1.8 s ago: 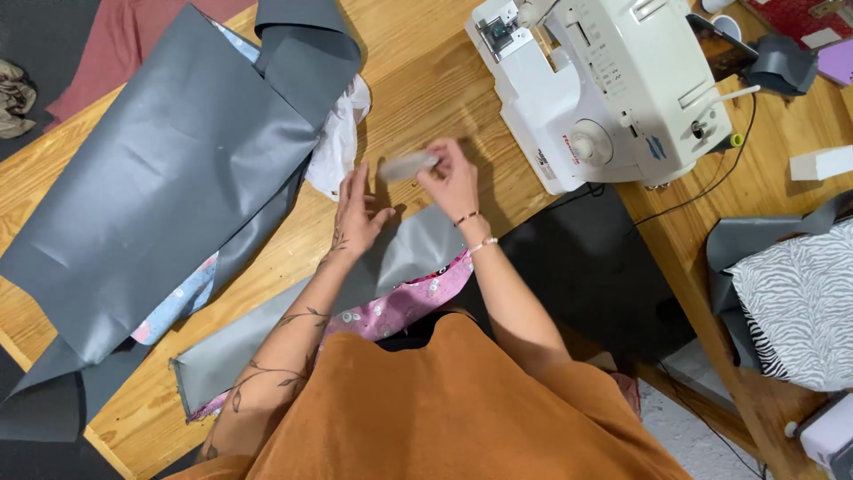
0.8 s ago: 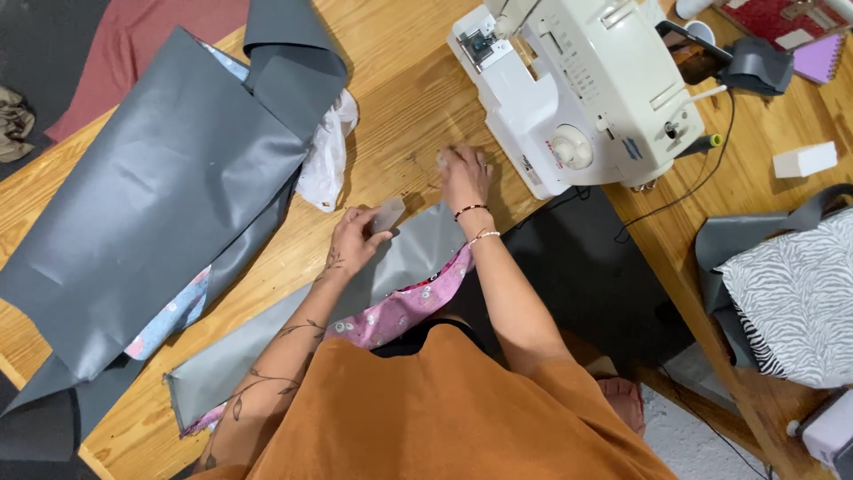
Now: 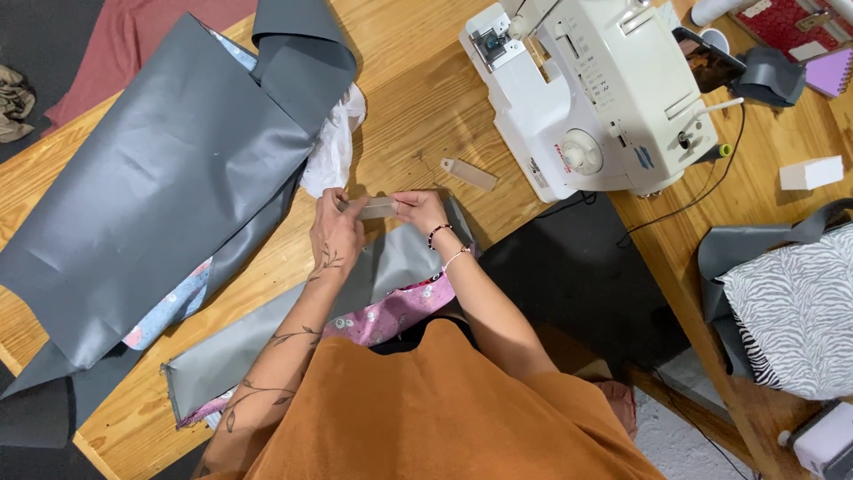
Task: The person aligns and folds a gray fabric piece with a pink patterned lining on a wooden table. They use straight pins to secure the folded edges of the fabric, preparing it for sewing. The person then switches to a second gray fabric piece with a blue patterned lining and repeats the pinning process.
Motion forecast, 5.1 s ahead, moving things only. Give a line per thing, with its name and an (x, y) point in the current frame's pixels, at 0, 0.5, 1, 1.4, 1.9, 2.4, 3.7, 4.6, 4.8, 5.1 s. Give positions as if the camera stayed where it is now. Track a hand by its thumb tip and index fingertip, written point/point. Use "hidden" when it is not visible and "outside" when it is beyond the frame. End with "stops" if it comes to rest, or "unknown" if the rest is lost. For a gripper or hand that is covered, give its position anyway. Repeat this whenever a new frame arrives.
translucent plastic pin container: (376, 208) (380, 201) (393, 178) (401, 140) (409, 140) stops
gray fabric with pink patterned lining: (346, 300) (346, 300) (346, 300) (346, 300) (346, 300) (333, 310) (331, 312) (330, 310) (327, 320) (326, 320)
straight pin: hidden hidden hidden hidden hidden hidden (371, 246) (301, 286) (281, 300) (281, 300)
left hand: (354, 223)/(366, 203) (376, 217)/(373, 195) (393, 196)/(387, 175) (409, 152)/(404, 131) (362, 214)/(356, 197) (301, 309)/(290, 291) (279, 309)/(279, 303) (270, 307)/(274, 304) stops
right hand: (392, 206)/(393, 194) (393, 185)/(397, 173) (429, 167)/(433, 159) (401, 187)/(404, 180) (402, 199)/(391, 188) (401, 218)/(394, 216) (369, 251)/(371, 249) (297, 291)/(293, 287) (283, 304)/(277, 302) (284, 304)/(281, 301)

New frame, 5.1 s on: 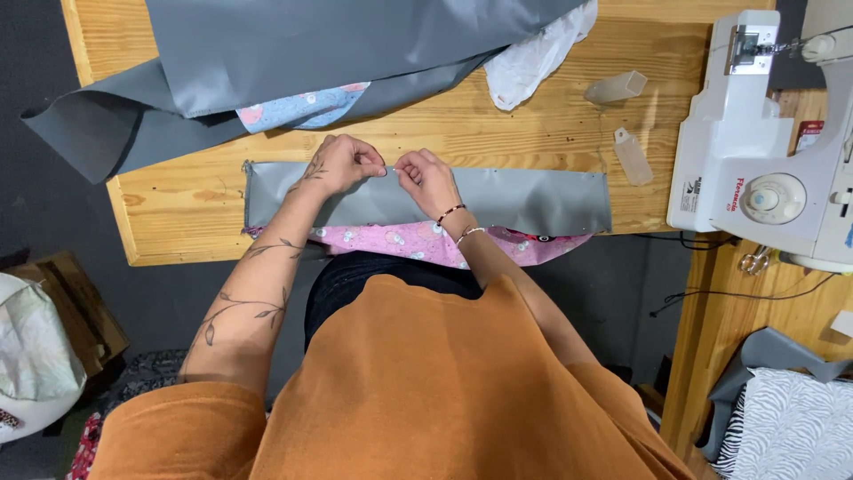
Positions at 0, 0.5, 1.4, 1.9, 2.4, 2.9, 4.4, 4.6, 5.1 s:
gray fabric with pink patterned lining: (417, 213) (418, 214) (414, 215) (424, 212) (424, 210) (428, 221) (405, 194) stops
straight pin: hidden hidden hidden hidden hidden (353, 172) (271, 172) stops
left hand: (381, 173)/(383, 166) (376, 175)/(380, 167) (376, 176)/(383, 174) (281, 187)/(269, 179) (267, 177)/(253, 172) (258, 172)/(258, 172) (252, 182)/(249, 184) (251, 180)/(249, 183) (260, 176)/(256, 171)
right hand: (399, 174)/(398, 169) (395, 177)/(395, 173) (385, 181)/(392, 169) (536, 130)/(553, 124) (532, 128)/(543, 135) (359, 173)/(353, 168) (280, 175)/(274, 170) stops

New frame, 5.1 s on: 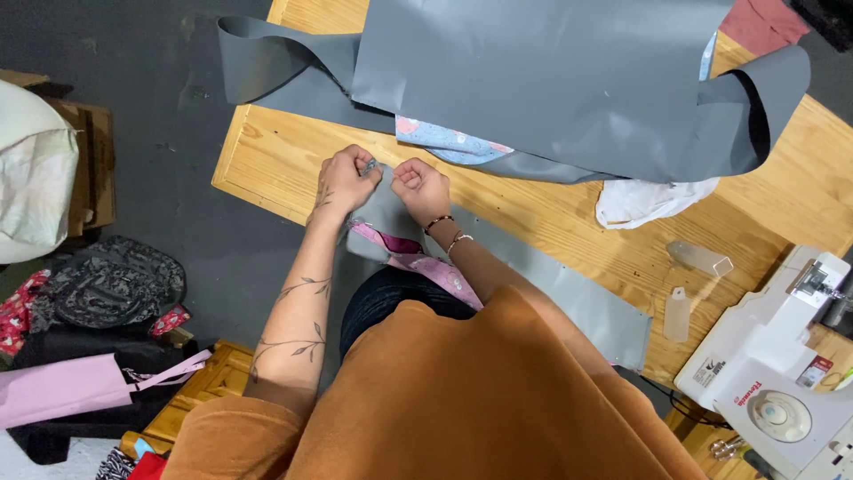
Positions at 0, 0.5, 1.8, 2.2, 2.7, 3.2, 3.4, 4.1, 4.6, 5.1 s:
gray fabric with pink patterned lining: (493, 251) (496, 248) (494, 249) (492, 248) (494, 247) (497, 246) (499, 243) (452, 246) (444, 245) (463, 252)
straight pin: (389, 167) (391, 168) (382, 169) (385, 170) (384, 171) (392, 162) (383, 155) (370, 162) (367, 163) (388, 168)
right hand: (395, 182)/(395, 176) (397, 182)/(397, 177) (391, 179)/(388, 175) (392, 177)/(388, 174) (391, 177)/(390, 173) (396, 160)/(400, 155) (389, 157)/(387, 149) (377, 165)/(373, 162) (375, 166)/(370, 162) (405, 179)/(405, 169)

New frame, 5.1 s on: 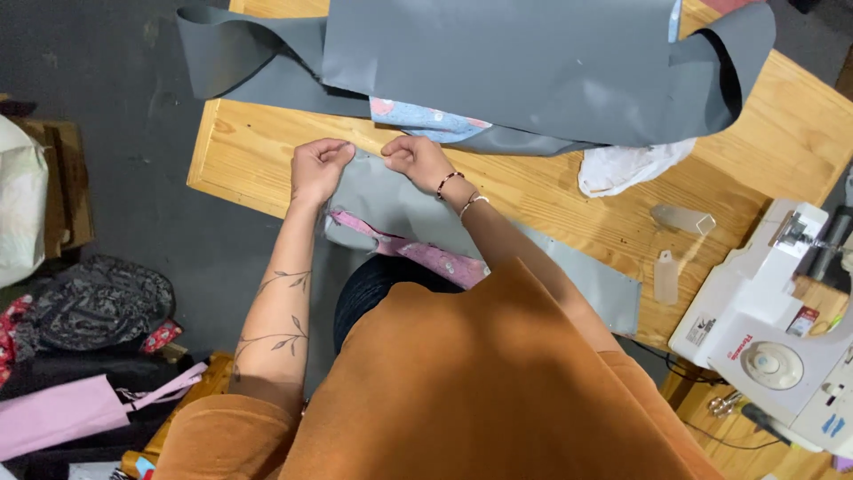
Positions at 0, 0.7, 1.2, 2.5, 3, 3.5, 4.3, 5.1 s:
gray fabric with pink patterned lining: (450, 233) (468, 235) (444, 223) (549, 426) outside outside outside outside
left hand: (352, 147)/(348, 144) (352, 142)/(348, 139) (341, 224)/(345, 167) outside unknown
right hand: (386, 164)/(385, 154) (493, 194)/(491, 186) (641, 345)/(658, 320) outside outside outside outside (533, 417)/(532, 411)

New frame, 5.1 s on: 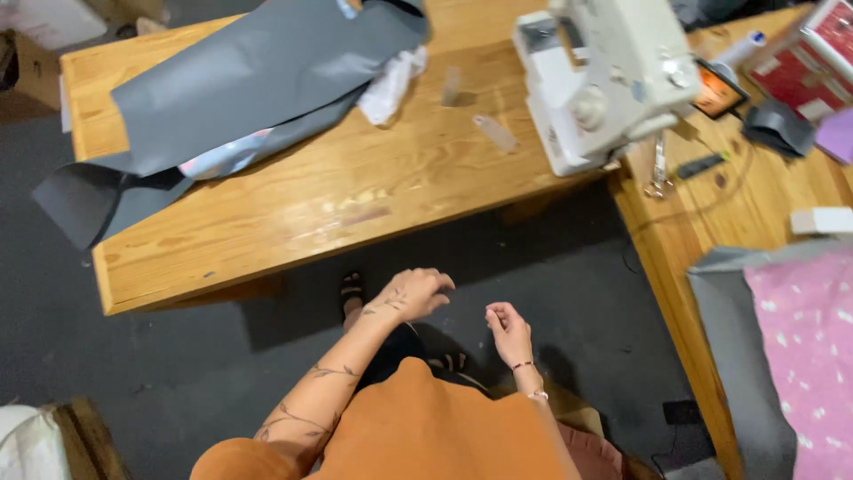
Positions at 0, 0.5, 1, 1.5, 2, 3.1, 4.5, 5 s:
gray fabric with blue patterned lining: (253, 93) (253, 93) (229, 58) (197, 78) (217, 77) (207, 58) (108, 326) (150, 476)
white plastic bag: (389, 87) (389, 87) (387, 77) (429, 2) (476, 8) (510, 42) stops
left hand: (447, 298)/(451, 288) (311, 182)/(311, 166) (295, 115)/(290, 88) (252, 134)/(251, 116) (293, 139)/(265, 122) (311, 72)/(310, 73) unknown
right hand: (490, 313)/(488, 310) (349, 143)/(351, 141) (382, 103)/(391, 87) (443, 9)/(470, 1) (461, 34)/(478, 11) (410, 23)/(422, 18) (309, 102)/(303, 106) (375, 230)/(369, 240)

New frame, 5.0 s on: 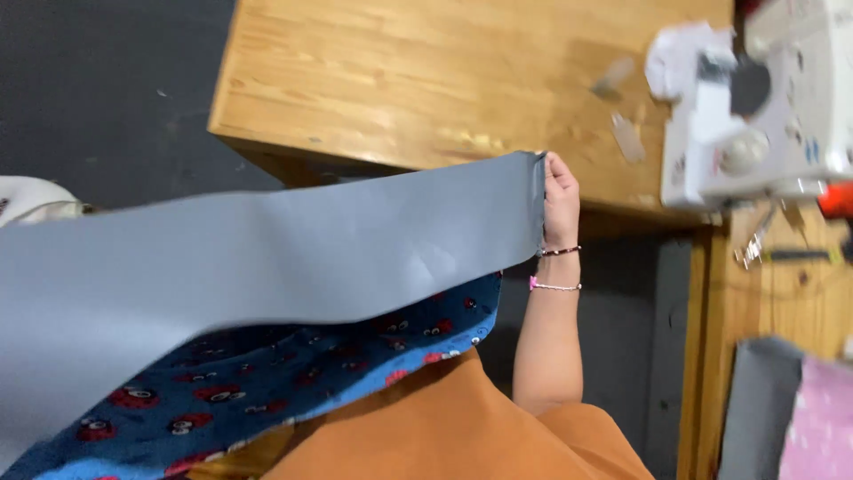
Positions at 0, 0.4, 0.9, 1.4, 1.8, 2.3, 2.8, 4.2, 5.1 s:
gray fabric with blue patterned lining: (273, 273) (359, 281) (442, 326) (452, 333) (438, 321) (422, 237) (427, 124) (444, 84) (439, 78)
right hand: (545, 156)/(532, 164) (612, 300)/(609, 294) (664, 323)/(661, 319) (678, 317)/(672, 313) (676, 319)/(664, 316) (660, 241)/(650, 245) (613, 136)/(608, 153) (579, 118)/(582, 124) (568, 119)/(577, 115)

